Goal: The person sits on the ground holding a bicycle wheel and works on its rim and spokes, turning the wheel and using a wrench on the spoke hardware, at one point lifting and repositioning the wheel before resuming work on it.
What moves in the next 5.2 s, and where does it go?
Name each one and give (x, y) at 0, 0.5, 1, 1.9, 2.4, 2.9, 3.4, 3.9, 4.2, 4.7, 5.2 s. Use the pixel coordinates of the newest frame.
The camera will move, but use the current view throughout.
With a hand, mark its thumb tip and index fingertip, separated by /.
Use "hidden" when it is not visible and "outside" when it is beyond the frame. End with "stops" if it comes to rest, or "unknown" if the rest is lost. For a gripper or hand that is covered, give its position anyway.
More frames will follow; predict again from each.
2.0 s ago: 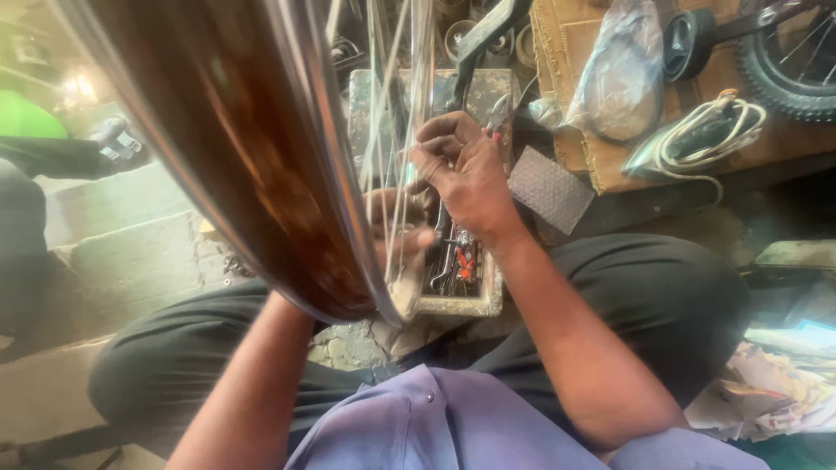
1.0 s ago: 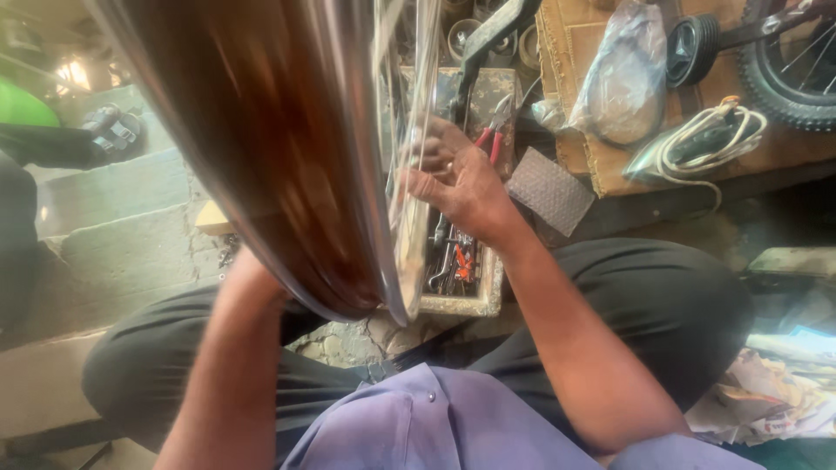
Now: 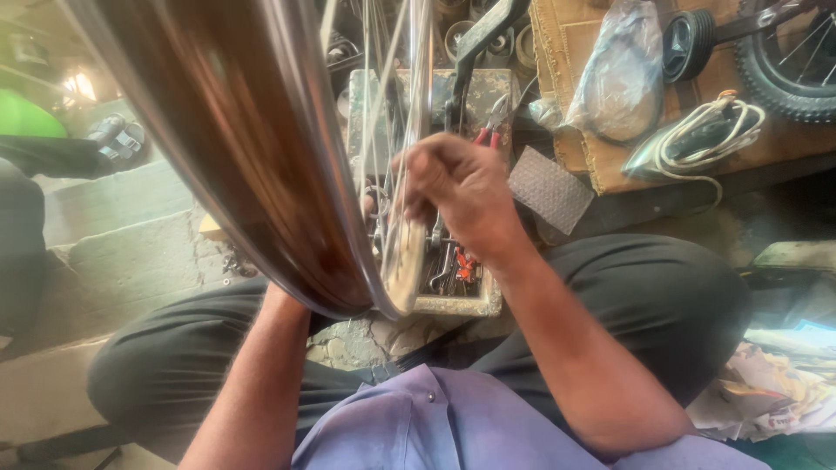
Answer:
spoked bicycle wheel with rusty chrome rim: (274, 144) (262, 139) (261, 140) (274, 134) (330, 54) (335, 109) (341, 129) (344, 144) (341, 145) (357, 145) (364, 140)
small ring-shaped spoke wrench: hidden hidden hidden hidden hidden (434, 188) (408, 206) (402, 202) (399, 202) (392, 203) (394, 175)
left hand: (356, 194)/(365, 183) (375, 215)/(378, 202) (394, 224)/(391, 206) (326, 223)/(353, 207) (376, 279)/(386, 252) (384, 321)/(363, 299) (381, 296)/(373, 284) (384, 316)/(345, 287) (380, 308)/(349, 294) (371, 298)/(349, 288) (380, 295)/(383, 283)
right hand: (409, 158)/(402, 160) (403, 156)/(403, 144) (404, 152)/(403, 148) (411, 155)/(410, 160) (410, 227)/(404, 190) (482, 157)/(477, 140) (467, 175)/(465, 162) (468, 172)/(463, 157) stops

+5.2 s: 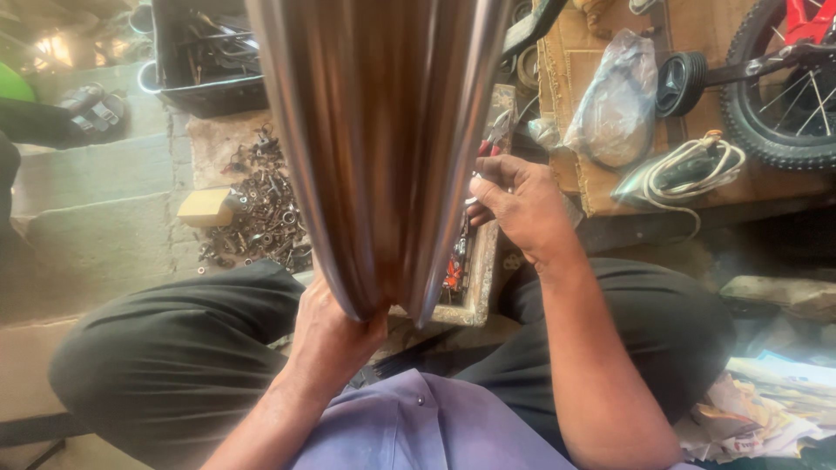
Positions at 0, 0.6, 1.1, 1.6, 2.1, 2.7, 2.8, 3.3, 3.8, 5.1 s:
spoked bicycle wheel with rusty chrome rim: (379, 144) (336, 153) (315, 150) (316, 148) (325, 148) (281, 165) (270, 175) (360, 207) (355, 181) (372, 132)
left hand: (379, 300)/(384, 289) (384, 306)/(387, 298) (392, 302)/(395, 290) (390, 302)/(391, 297) (388, 306)/(384, 300) (384, 309)/(385, 289) (379, 308)/(385, 285) (399, 316)/(399, 302) (390, 315)/(394, 304) (386, 287)/(390, 260)
right hand: (475, 182)/(466, 168) (469, 184)/(465, 168) (431, 208)/(422, 190) (403, 236)/(411, 221) (421, 212)/(419, 199) (484, 171)/(483, 164) (473, 179)/(474, 172) (472, 193)/(481, 171) (418, 259)/(418, 255) (392, 265)/(397, 263)

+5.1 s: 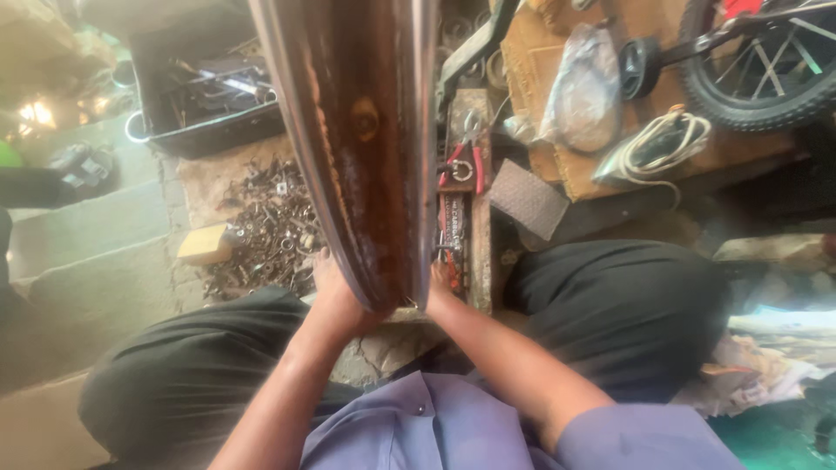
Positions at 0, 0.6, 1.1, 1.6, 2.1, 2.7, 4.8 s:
spoked bicycle wheel with rusty chrome rim: (363, 144) (380, 179) (313, 92) outside outside outside outside
long dark metal wrench: hidden (420, 289) (615, 234) hidden hidden hidden hidden
left hand: (396, 287)/(396, 262) (416, 299)/(425, 254) (346, 373)/(370, 127) unknown
right hand: (397, 271)/(401, 269) (411, 305)/(409, 314) (574, 261)/(561, 239) unknown

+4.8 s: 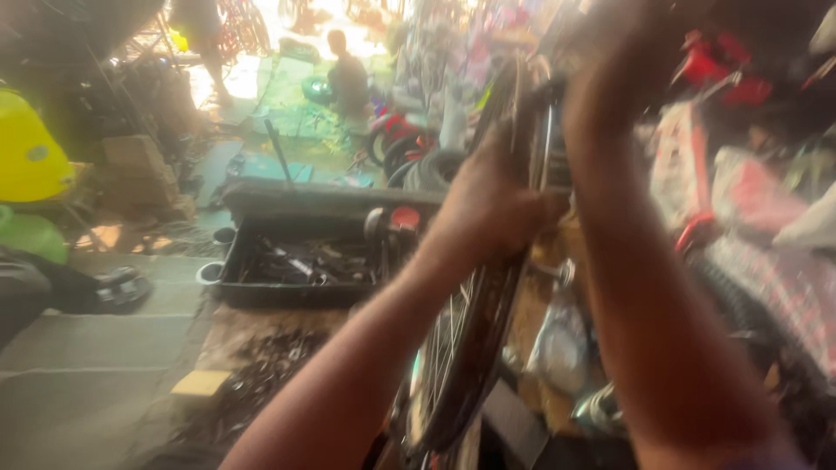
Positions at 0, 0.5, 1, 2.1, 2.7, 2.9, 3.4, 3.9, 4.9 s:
spoked bicycle wheel with rusty chrome rim: (483, 261) (467, 342) (425, 327) (452, 324) (439, 285) stops
long dark metal wrench: (564, 78) (631, 358) (511, 440) (497, 448) outside (505, 468) (507, 461) (505, 464) outside
left hand: (553, 200)/(520, 113) (414, 401)/(421, 425) (312, 466)/(305, 457) outside/(350, 463) (367, 429)/(360, 412) (363, 380)/(376, 395) (365, 367)/(382, 404) (359, 359)/(378, 401) (387, 408)/(382, 390)
right hand: outside (642, 252)/(633, 259) (482, 424)/(480, 431) (489, 421)/(468, 442) (508, 404)/(488, 425) (508, 401)/(490, 430) (507, 399)/(492, 421) (512, 397)/(497, 421) (502, 415)/(492, 426)

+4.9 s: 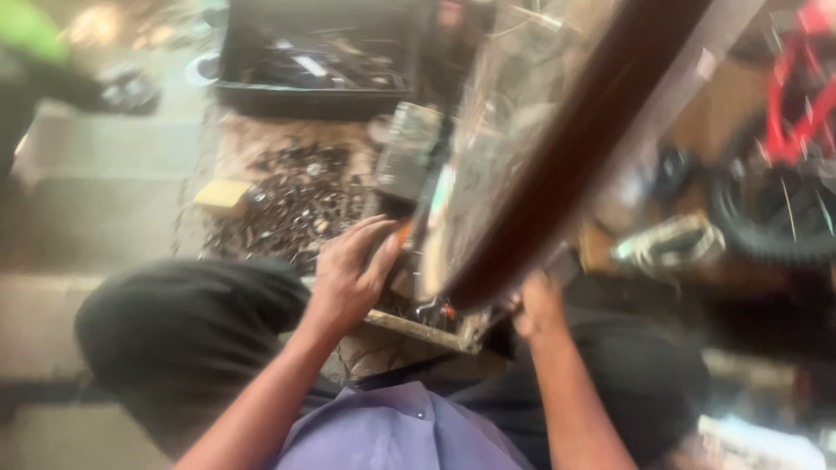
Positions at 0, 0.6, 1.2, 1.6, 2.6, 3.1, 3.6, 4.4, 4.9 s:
spoked bicycle wheel with rusty chrome rim: (568, 137) (387, 154) (398, 157) (417, 159) (437, 136) (553, 27) (551, 39) (586, 2) outside
long dark metal wrench: (516, 303) (520, 295) (518, 296) (519, 299) (539, 292) outside hidden outside outside
left hand: (394, 246)/(390, 225) (405, 303)/(410, 301) (421, 297)/(418, 290) (456, 267)/(434, 248) (431, 302)/(436, 260) (541, 261)/(541, 91) outside outside outside
right hand: (532, 252)/(519, 262) (545, 248)/(501, 261) (545, 248)/(501, 261) (546, 248)/(503, 262) (578, 245)/(551, 249) unknown

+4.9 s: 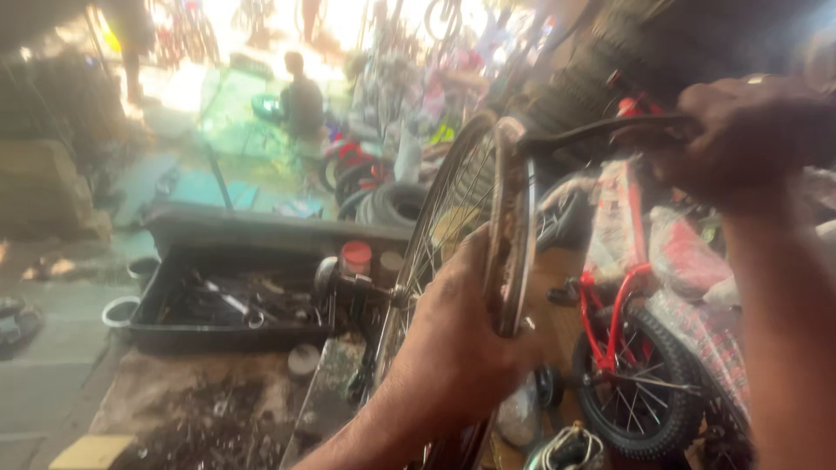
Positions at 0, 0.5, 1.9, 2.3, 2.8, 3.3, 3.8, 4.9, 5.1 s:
spoked bicycle wheel with rusty chrome rim: (457, 287) (450, 334) (464, 339) (403, 421) (316, 402) (324, 413) (322, 426) (340, 435) (342, 435)
long dark metal wrench: (620, 127) hidden hidden hidden outside outside outside stops
left hand: (531, 325)/(507, 245) (533, 321)/(494, 233) (537, 321)/(493, 248) outside outside outside outside outside outside

